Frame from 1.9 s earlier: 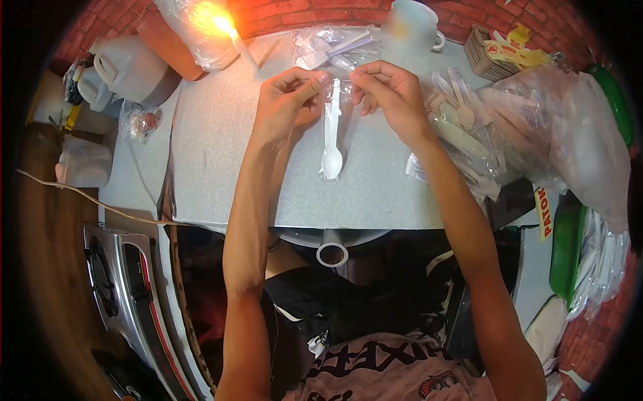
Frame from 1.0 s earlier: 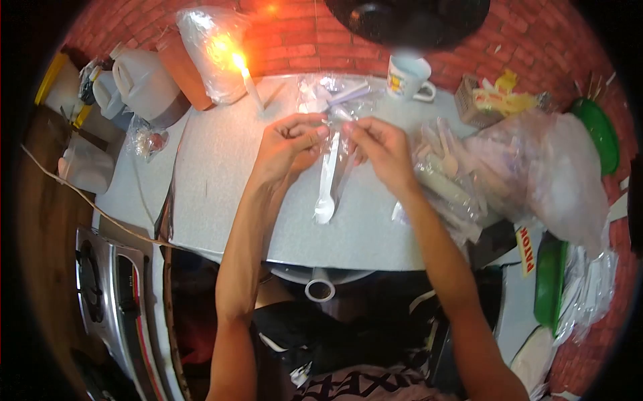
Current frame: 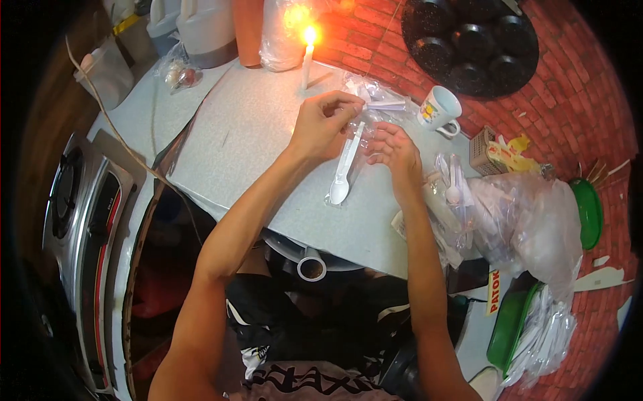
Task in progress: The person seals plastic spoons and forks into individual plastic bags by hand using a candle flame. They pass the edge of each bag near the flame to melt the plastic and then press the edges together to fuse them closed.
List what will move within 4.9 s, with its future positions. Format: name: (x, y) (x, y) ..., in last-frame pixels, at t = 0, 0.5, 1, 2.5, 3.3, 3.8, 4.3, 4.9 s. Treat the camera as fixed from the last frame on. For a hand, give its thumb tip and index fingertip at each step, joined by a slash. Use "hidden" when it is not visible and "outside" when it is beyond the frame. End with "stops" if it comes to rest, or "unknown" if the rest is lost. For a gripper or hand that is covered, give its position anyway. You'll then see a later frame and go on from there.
white plastic spoon in clear bag: (348, 162) (354, 162) (334, 152) (334, 88) (322, 83) (312, 79) (308, 78) (318, 83)
left hand: (358, 109)/(363, 106) (350, 128)/(367, 118) (366, 119)/(372, 133) (331, 85)/(343, 89) (318, 80)/(333, 84) (307, 77)/(323, 78) (297, 76)/(316, 76) (311, 80)/(330, 83)
right hand: (395, 131)/(375, 124) (374, 137)/(367, 135) (372, 137)/(370, 136) (359, 145)/(350, 156) (355, 148)/(354, 160) stops

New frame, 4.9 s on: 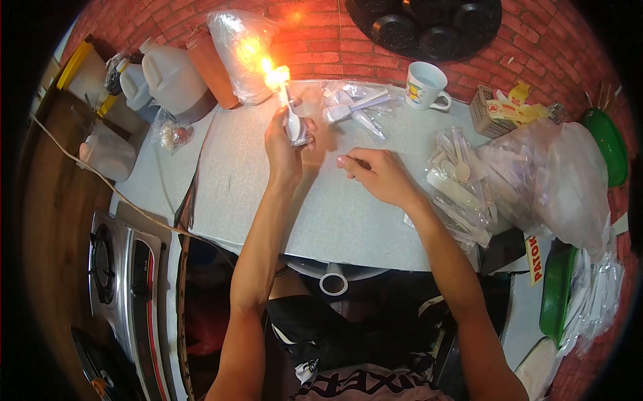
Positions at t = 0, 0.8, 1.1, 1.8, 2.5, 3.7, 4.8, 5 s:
white plastic spoon in clear bag: (288, 107) (360, 144) (351, 173) (347, 174) (349, 177) (355, 189) (345, 177) (344, 175)
left hand: (280, 108)/(301, 103) (357, 142)/(367, 152) (364, 137)/(372, 148) (363, 139)/(362, 156) (365, 145)/(358, 160) (373, 158)/(365, 170) (363, 145)/(354, 161) (358, 142)/(355, 156)
right hand: (343, 161)/(351, 170) (404, 110)/(388, 111) (369, 134)/(362, 136) (371, 136)/(366, 117) (374, 130)/(367, 122) (370, 138)/(363, 136) (375, 127)/(368, 128) (381, 124)/(372, 124)

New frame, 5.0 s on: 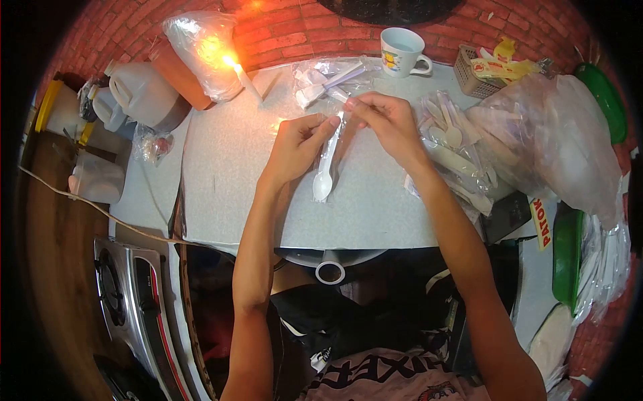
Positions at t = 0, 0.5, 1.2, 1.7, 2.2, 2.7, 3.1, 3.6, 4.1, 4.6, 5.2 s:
white plastic spoon in clear bag: (330, 156) (334, 156) (305, 83) stops
lavender-white plastic fork in clear bag: (333, 84) (333, 84) (333, 84) (333, 84) (316, 98) (342, 126) (348, 140) (336, 137) (330, 139) (322, 145) (318, 151)
left hand: (334, 121)/(335, 135) (339, 126)/(341, 133) (329, 72)/(325, 46) (410, 185)/(415, 162) (294, 102)/(298, 103) (323, 122)/(336, 106) (312, 126)/(339, 114) (336, 118)/(338, 112) (342, 121)/(341, 115) (335, 120)/(332, 122) (329, 118)/(330, 125)
right hand: (354, 97)/(346, 99) (350, 102)/(347, 103) (332, 142)/(337, 141) (410, 82)/(394, 102) (400, 89)/(387, 95) (358, 96)/(356, 99) (341, 117)/(343, 100) (348, 114)/(347, 92) (354, 109)/(354, 104) (349, 117)/(351, 102) (342, 123)/(340, 114)

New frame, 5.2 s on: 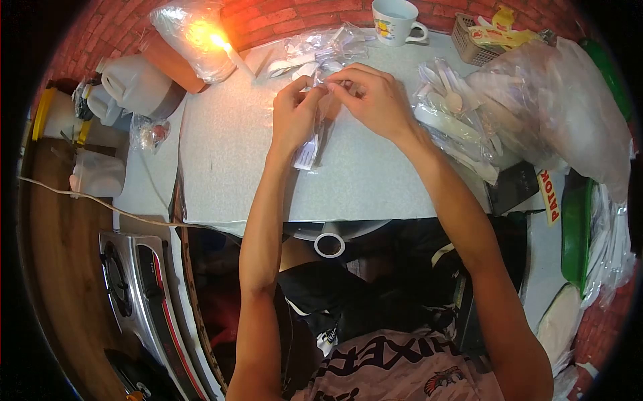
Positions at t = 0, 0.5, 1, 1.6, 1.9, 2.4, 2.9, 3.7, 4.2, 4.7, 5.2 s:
left hand: (322, 87)/(324, 95) (330, 92)/(321, 104) (326, 86)/(319, 93) (330, 88)/(325, 100) (326, 89)/(327, 96) (329, 88)/(333, 94) (331, 88)/(335, 96) (335, 92)/(335, 104) (325, 86)/(336, 91) (321, 84)/(332, 92) (315, 88)/(320, 101)
right hand: (335, 90)/(333, 81) (345, 79)/(348, 77) (341, 83)/(347, 88) (344, 78)/(347, 78) (346, 78)/(349, 81) (341, 80)/(340, 85) (346, 79)/(339, 88) (349, 73)/(351, 77) (345, 74)/(343, 85) (340, 78)/(339, 88) (348, 82)/(349, 82)

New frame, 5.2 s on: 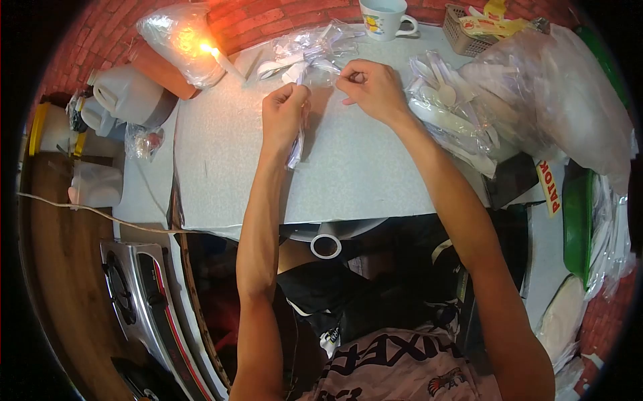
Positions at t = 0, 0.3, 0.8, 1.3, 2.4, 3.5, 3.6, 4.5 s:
lavender-white plastic fork in clear bag: (299, 118) (298, 119) (300, 120) (317, 127) (303, 100) (313, 88) (315, 88) (311, 117)
left hand: (304, 88)/(310, 101) (306, 94)/(307, 106) (309, 91)/(308, 107) (331, 103)/(341, 110) (311, 99)/(311, 72) (316, 92)/(318, 75) (319, 92)/(321, 70) (312, 89)/(327, 89)
right hand: (337, 80)/(338, 80) (342, 76)/(345, 70) (330, 104)/(317, 61) (338, 66)/(335, 62) (330, 81)/(327, 64) (333, 75)/(334, 69) (336, 74)/(336, 69) (338, 61)/(332, 57)

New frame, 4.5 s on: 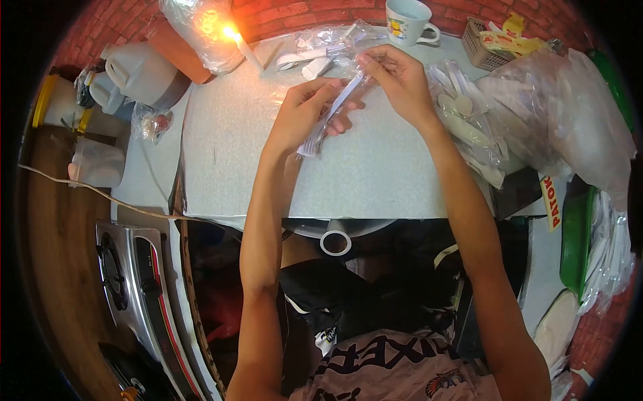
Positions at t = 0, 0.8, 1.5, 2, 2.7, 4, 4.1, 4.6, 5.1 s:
lavender-white plastic fork in clear bag: (332, 112) (330, 123) (352, 99) (346, 113) (339, 114) (342, 103) (347, 103) stops
left hand: (337, 85)/(349, 86) outside (373, 72)/(373, 77) (359, 69)/(368, 80) (337, 67)/(354, 76) (336, 57)/(349, 62) (337, 59)/(347, 62) (343, 58)/(346, 63) (341, 54)/(344, 66)
right hand: (365, 60)/(358, 56) (356, 75)/(353, 77) (388, 47)/(379, 48) (367, 62)/(368, 54) (354, 75)/(353, 69) (365, 71)/(366, 66) (366, 71)/(367, 66) (360, 67)/(360, 66) (356, 68)/(351, 68)

